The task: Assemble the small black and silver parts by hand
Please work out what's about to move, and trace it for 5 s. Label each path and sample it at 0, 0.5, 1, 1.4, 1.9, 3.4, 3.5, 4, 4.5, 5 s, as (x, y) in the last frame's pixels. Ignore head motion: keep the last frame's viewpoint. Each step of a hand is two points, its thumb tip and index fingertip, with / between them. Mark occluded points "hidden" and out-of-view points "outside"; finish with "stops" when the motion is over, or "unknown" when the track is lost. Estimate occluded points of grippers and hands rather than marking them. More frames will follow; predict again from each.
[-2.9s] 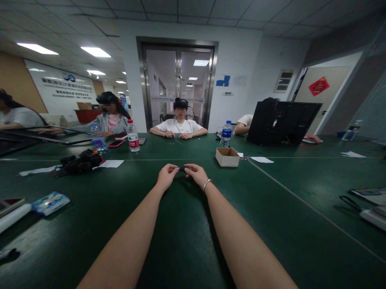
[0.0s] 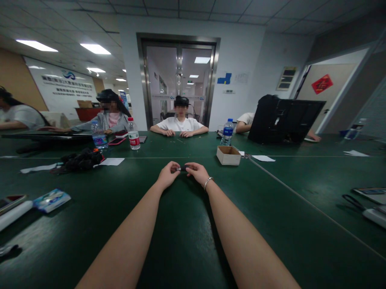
left hand: (180, 171)/(179, 166) (181, 169)/(179, 167) (180, 168)/(180, 166) (180, 169)/(179, 166) (179, 167)/(180, 167) (179, 167)/(179, 172) (180, 167)/(180, 172) (180, 165)/(180, 174) (179, 165)/(179, 173) (180, 166)/(180, 171)

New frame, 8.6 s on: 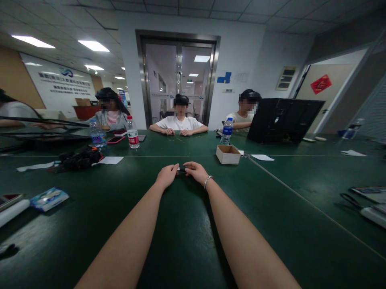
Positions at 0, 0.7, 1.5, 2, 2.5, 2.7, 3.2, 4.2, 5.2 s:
small black fitting with silver end: (182, 169) (202, 174) (299, 217) (303, 228) (296, 224) (302, 226) stops
small black fitting with silver end: (8, 251) (8, 251) hidden hidden hidden hidden hidden (174, 167) (182, 166)
left hand: (178, 164)/(178, 173) (160, 185)/(159, 180) unknown
right hand: (184, 170)/(183, 166) (202, 175)/(199, 178) (297, 214)/(296, 225) (298, 213)/(297, 232) (304, 211)/(293, 222) (307, 209)/(298, 218) (303, 208)/(294, 203) (173, 172)/(171, 166) (179, 168)/(180, 165)

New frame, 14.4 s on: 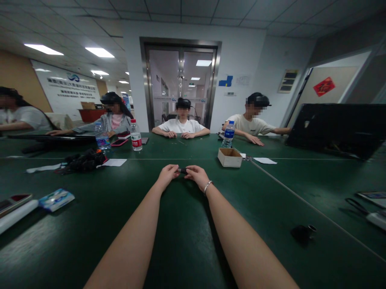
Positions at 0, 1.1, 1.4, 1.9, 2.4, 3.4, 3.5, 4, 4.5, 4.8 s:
left hand: (180, 166)/(179, 167) (181, 166)/(181, 175) stops

